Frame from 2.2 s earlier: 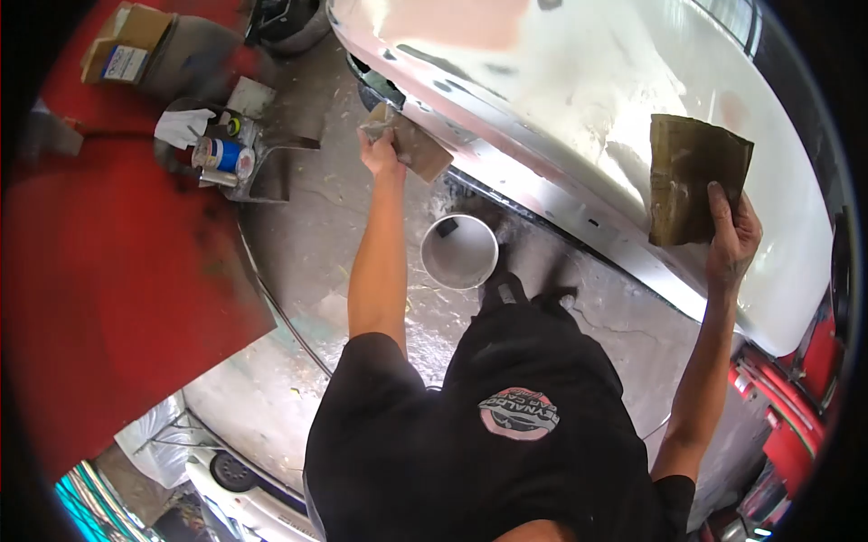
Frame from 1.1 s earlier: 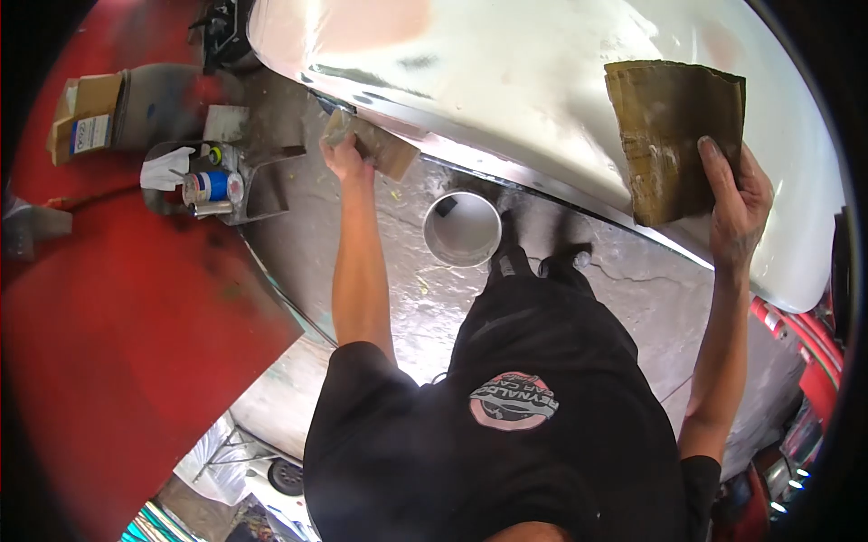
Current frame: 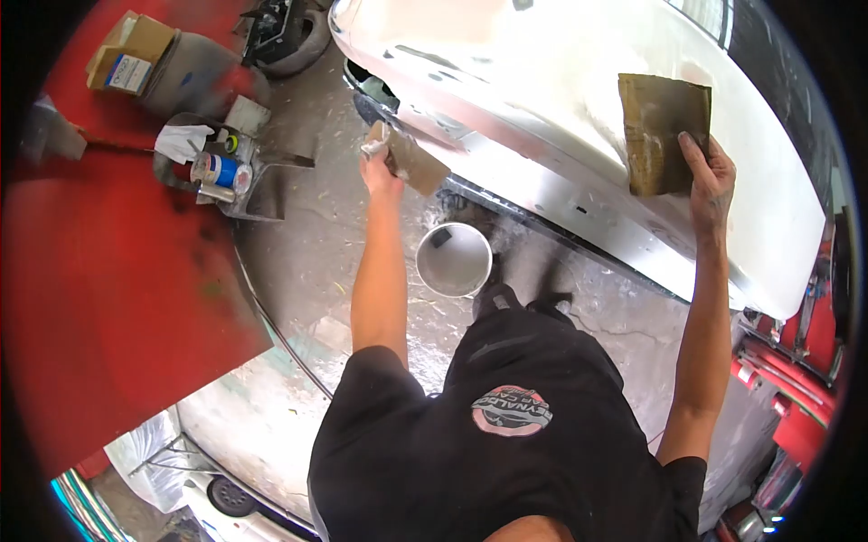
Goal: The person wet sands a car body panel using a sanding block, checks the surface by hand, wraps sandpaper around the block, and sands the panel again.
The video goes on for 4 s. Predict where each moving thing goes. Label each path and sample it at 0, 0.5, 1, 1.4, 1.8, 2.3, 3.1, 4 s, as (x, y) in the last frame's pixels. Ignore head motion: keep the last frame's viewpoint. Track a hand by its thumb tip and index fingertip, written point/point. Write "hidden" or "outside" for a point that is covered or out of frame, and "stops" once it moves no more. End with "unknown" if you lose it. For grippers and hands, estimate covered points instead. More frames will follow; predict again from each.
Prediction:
brown rectangular sanding block: (410, 159) (450, 198) (465, 226) (459, 221) (520, 254) (534, 289) (446, 269) (466, 278)
olive-brown sandpaper sheet: (665, 133) (504, 194) (464, 193) (467, 209) (513, 243) (516, 272) (435, 261) (462, 274)
left hand: (387, 148)/(377, 137) (422, 188)/(419, 173) (419, 203)/(423, 188) (442, 229)/(445, 206) (488, 256)/(483, 238) (511, 288)/(504, 268) (439, 270)/(431, 261) (451, 258)/(454, 262)
right hand: (686, 138)/(676, 124) (526, 191)/(526, 187) (493, 178)/(494, 173) (479, 253)/(460, 221) (551, 242)/(547, 222) (541, 263)/(548, 266) (456, 294)/(446, 256) (536, 276)/(538, 271)

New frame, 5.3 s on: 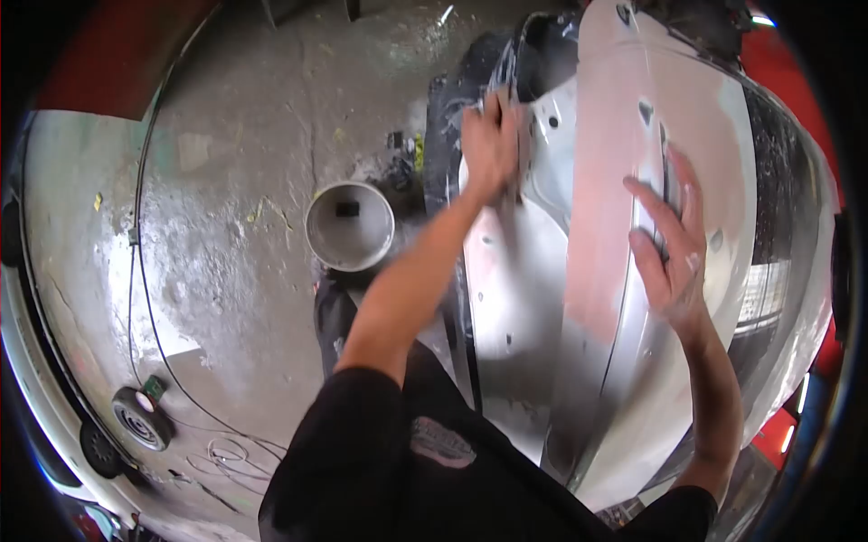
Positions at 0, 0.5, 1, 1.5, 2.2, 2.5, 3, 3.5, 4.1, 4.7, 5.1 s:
brown rectangular sanding block: (510, 156) (512, 158) (519, 182) (517, 183) (514, 222) (517, 213) (508, 167) (516, 204) (515, 198) (512, 176) (513, 195)
olive-brown sandpaper sheet: (510, 140) (512, 141) (519, 163) (516, 166) (516, 195) (518, 186) (508, 146) (518, 177) (516, 171) (512, 152) (515, 168)
left hand: (516, 113)/(500, 107) (522, 129)/(495, 107) (526, 157)/(500, 130) (523, 160)/(493, 133) (530, 197)/(501, 166) (533, 186)/(503, 157) (516, 129)/(496, 117) (529, 166)/(506, 144) (532, 162)/(503, 132) (526, 144)/(498, 120) (530, 159)/(503, 130)

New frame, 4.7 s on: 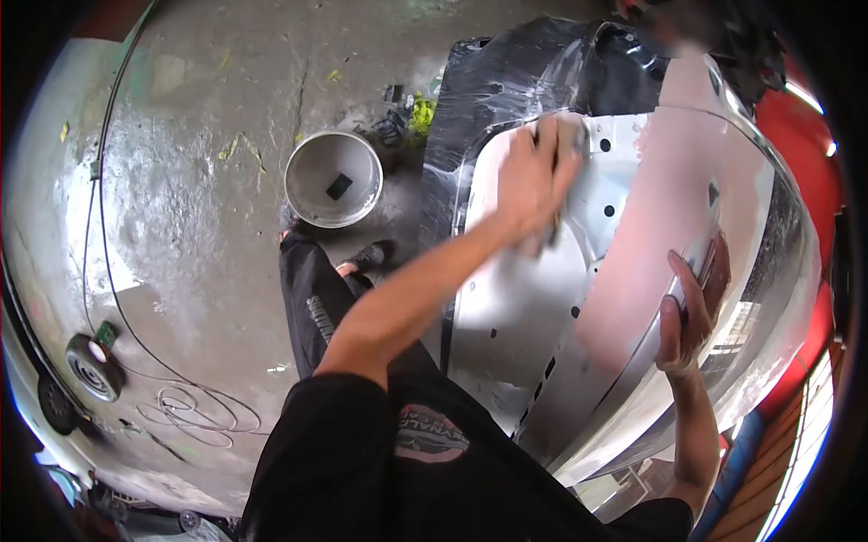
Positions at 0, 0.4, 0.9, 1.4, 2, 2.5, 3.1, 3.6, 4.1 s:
brown rectangular sanding block: (551, 187) (548, 207) (546, 156) (553, 187) (553, 199) (545, 146) (547, 155) (553, 200) (547, 168)
olive-brown sandpaper sheet: (557, 163) (557, 180) (553, 132) (562, 163) (562, 173) (551, 122) (554, 132) (561, 174) (554, 143)
left hand: (577, 161)/(551, 123) (576, 177)/(553, 135) (572, 139)/(546, 97) (580, 166)/(553, 118) (582, 173)/(558, 135) (574, 122)/(547, 85) (573, 124)/(544, 87) (582, 174)/(549, 131) (579, 142)/(544, 103)

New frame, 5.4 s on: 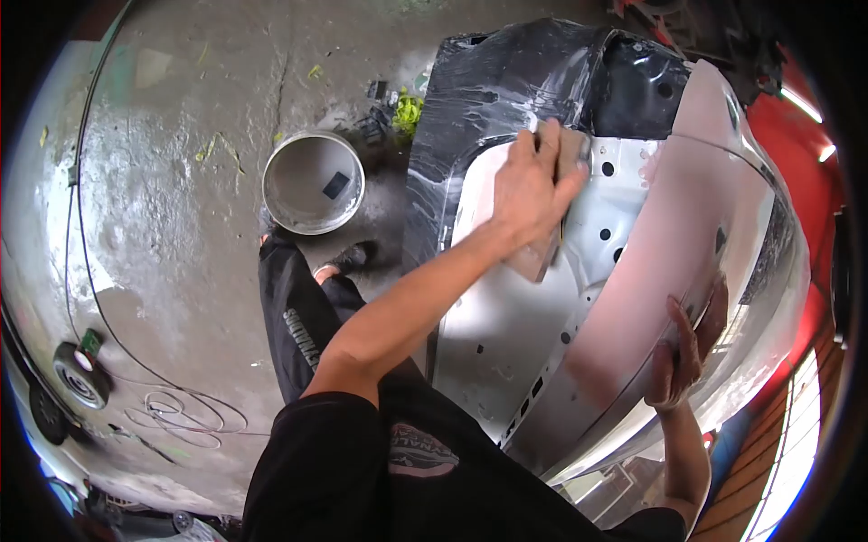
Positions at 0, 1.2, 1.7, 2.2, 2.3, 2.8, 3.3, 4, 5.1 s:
brown rectangular sanding block: (551, 205) (537, 217) (544, 236) (539, 207) (545, 233) (538, 196) (542, 251) (528, 247) (505, 214)
olive-brown sandpaper sheet: (560, 178) (547, 189) (554, 207) (548, 180) (555, 205) (547, 169) (554, 221) (541, 220) (512, 188)
left hand: (582, 172)/(547, 122) (566, 196)/(539, 139) (572, 210)/(541, 152) (570, 179)/(538, 127) (577, 202)/(542, 150) (570, 162)/(538, 115) (572, 227)/(543, 172) (561, 231)/(539, 172) (537, 188)/(504, 139)

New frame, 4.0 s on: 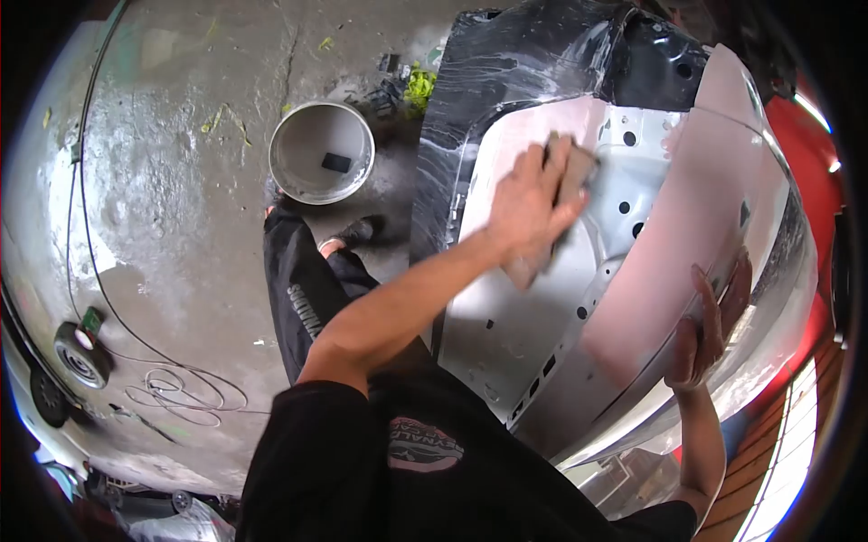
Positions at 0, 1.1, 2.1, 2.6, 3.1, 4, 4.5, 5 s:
brown rectangular sanding block: (548, 213) (523, 180) (537, 186) (538, 211) (526, 198) (531, 180) (534, 212) (537, 200)
olive-brown sandpaper sheet: (562, 186) (532, 153) (545, 158) (553, 186) (536, 170) (541, 154) (543, 185) (549, 173)
left hand: (582, 198)/(560, 137) (558, 153)/(523, 104) (574, 156)/(535, 110) (569, 201)/(546, 140) (559, 176)/(523, 122) (565, 149)/(531, 101) (566, 192)/(533, 135) (573, 177)/(546, 120)

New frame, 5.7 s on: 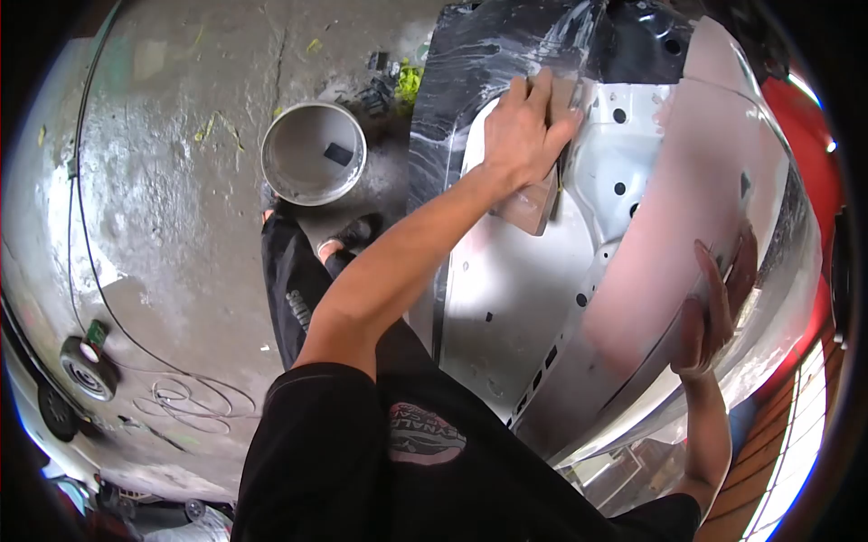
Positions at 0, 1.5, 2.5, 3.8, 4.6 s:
brown rectangular sanding block: (545, 156) (167, 290) (259, 212) hidden hidden
olive-brown sandpaper sheet: (556, 127) (161, 284) (254, 187) hidden hidden
left hand: (579, 120)/(541, 69) (143, 269)/(155, 276) (251, 167)/(243, 143) unknown
right hand: (700, 305)/(705, 242) (540, 79)/(553, 36) (351, 297)/(372, 236) (449, 195)/(500, 218) (536, 28)/(579, 68)

